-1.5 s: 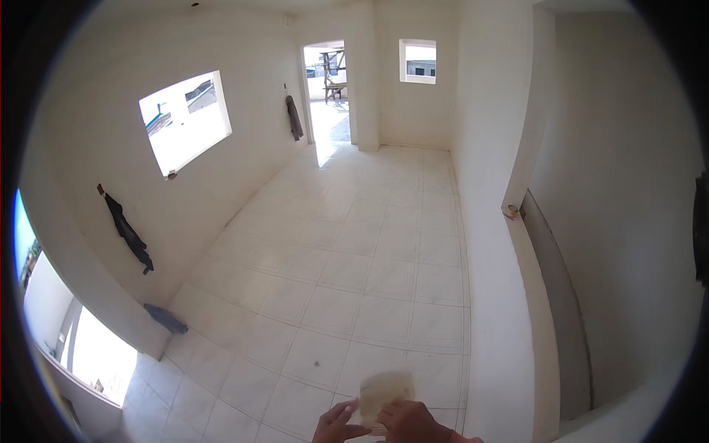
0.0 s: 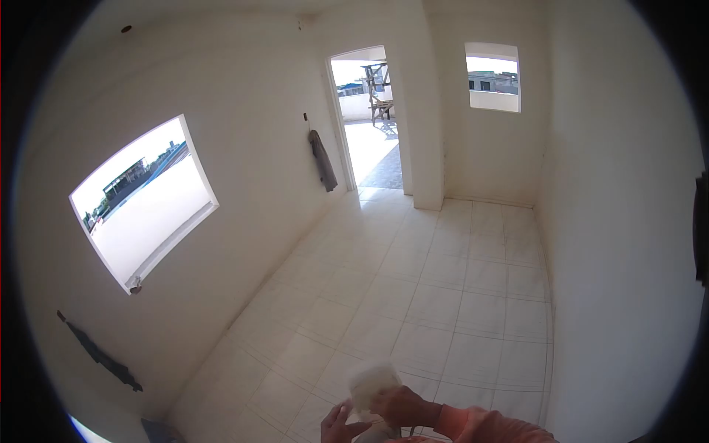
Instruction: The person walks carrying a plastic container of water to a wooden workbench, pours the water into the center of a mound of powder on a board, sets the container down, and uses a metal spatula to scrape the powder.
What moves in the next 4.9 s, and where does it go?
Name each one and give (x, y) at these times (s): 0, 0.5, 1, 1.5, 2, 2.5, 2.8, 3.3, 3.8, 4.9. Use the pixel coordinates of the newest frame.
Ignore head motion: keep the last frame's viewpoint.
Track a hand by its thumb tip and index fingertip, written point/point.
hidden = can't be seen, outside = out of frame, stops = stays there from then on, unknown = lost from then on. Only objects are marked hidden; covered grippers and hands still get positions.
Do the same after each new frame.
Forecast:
translucent plastic container: (374, 392) (375, 249) (377, 185) (370, 153) (373, 138) (365, 129) (365, 123) (372, 120) (383, 116) (396, 108)
left hand: (347, 406)/(351, 400) (357, 248)/(362, 253) (365, 188)/(367, 193) (361, 156)/(363, 159) (366, 141)/(368, 144) (360, 131)/(361, 133) (359, 125)/(361, 127) (367, 121)/(368, 123) (378, 117)/(380, 119) (393, 109)/(394, 110)
right hand: (379, 418)/(377, 410) (376, 264)/(377, 259) (379, 189)/(378, 187) (372, 155)/(372, 154) (375, 140)/(374, 139) (368, 129)/(367, 128) (365, 124)/(365, 124) (372, 120)/(372, 119) (383, 117)/(383, 116) (397, 109)/(396, 108)

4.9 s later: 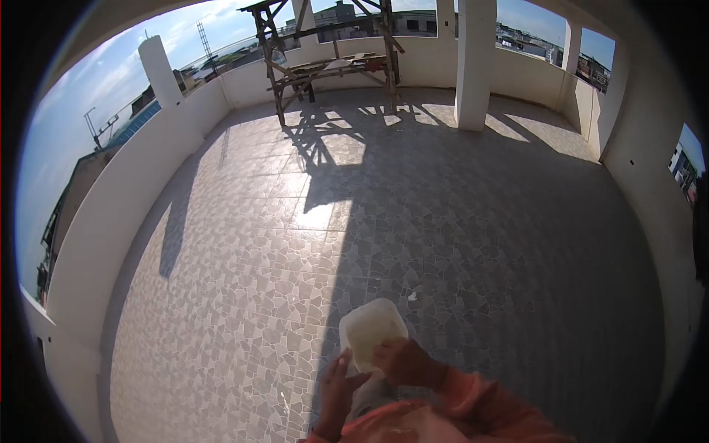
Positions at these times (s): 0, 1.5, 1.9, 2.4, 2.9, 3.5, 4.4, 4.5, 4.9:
translucent plastic container: (373, 332) (328, 87) (332, 74) (329, 64) (328, 58) stops
left hand: (347, 359)/(351, 352) (320, 91)/(322, 94) (325, 77)/(326, 80) (323, 66)/(324, 68) (322, 60)/(323, 62) stops
right hand: (382, 371)/(379, 364) (331, 91)/(330, 89) (334, 77)/(332, 75) (332, 66)/(330, 65) (329, 60)/(328, 59) (330, 56)/(329, 54) stops

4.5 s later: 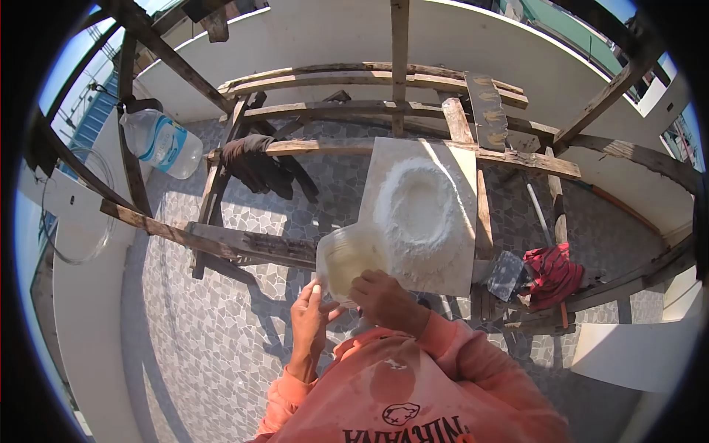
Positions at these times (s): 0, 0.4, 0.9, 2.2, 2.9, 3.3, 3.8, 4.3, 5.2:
translucent plastic container: (352, 261) (355, 260) (356, 258) (366, 254) (381, 243) (383, 246) (381, 252) (377, 256) (396, 255)
left hand: (317, 287)/(322, 278) (319, 284)/(326, 277) (328, 280)/(326, 270) (326, 260)/(347, 260) (333, 248)/(354, 247) (334, 251)/(353, 252) (334, 255)/(353, 258) (332, 260)/(349, 263) unknown
right hand: (360, 304)/(357, 300) (361, 300)/(358, 295) (360, 299)/(356, 293) (375, 293)/(370, 285) (394, 272)/(395, 264) (396, 267)/(401, 262) (393, 268)/(399, 264) (389, 274)/(394, 269) (391, 275)/(396, 269)

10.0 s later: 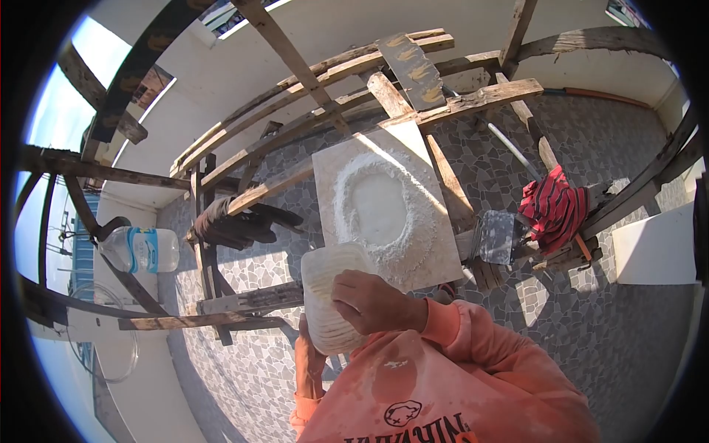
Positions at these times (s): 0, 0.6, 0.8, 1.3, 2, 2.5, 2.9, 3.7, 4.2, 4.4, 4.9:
translucent plastic container: (337, 296) (332, 293) (324, 291) (362, 285) (504, 285) (489, 293) (477, 299) (466, 296) (459, 288) stops
left hand: (301, 317)/(318, 310) (307, 311)/(325, 302) (308, 310)/(326, 300) (322, 285)/(347, 283) (420, 440)/(436, 432) (414, 428)/(429, 420) (406, 421)/(419, 414) (91, 297)/(55, 251) (108, 353)/(69, 326) (108, 358)/(69, 331) (106, 384)/(68, 353)
right hand: (338, 307)/(341, 302) (335, 322)/(336, 313) (331, 339)/(329, 326) (355, 335)/(359, 326) (500, 316)/(515, 328) (500, 329)/(511, 339) (497, 315)/(512, 326) (485, 305)/(506, 312) (480, 297)/(499, 305) stops

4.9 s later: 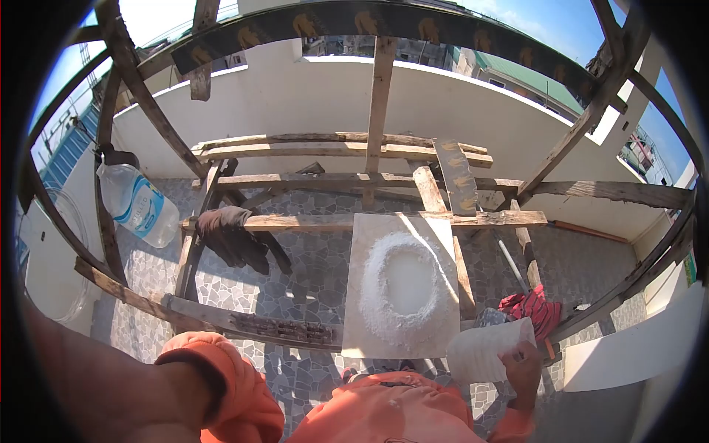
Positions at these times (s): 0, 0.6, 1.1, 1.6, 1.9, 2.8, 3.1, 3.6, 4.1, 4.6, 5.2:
translucent plastic container: (492, 352) (494, 350) (496, 349) (503, 327) (509, 266) (474, 183) stops
left hand: (239, 415)/(149, 321) (295, 299)/(266, 256) (321, 326)/(318, 319) (327, 333)/(325, 324) (322, 362)/(319, 354) (355, 438)/(350, 435) (353, 432)/(347, 430) (360, 414)/(352, 414) (339, 392)/(334, 387) (312, 320)/(312, 312) (314, 324)/(316, 316)
right hand: (505, 356)/(518, 359) (510, 355)/(523, 358) (511, 353)/(526, 356) (523, 324)/(536, 325) (526, 259)/(535, 257) (473, 181)/(476, 176) (469, 189)/(471, 185) (476, 194)/(478, 184) (509, 245)/(513, 238) (516, 323)/(520, 326) (492, 344)/(491, 348)

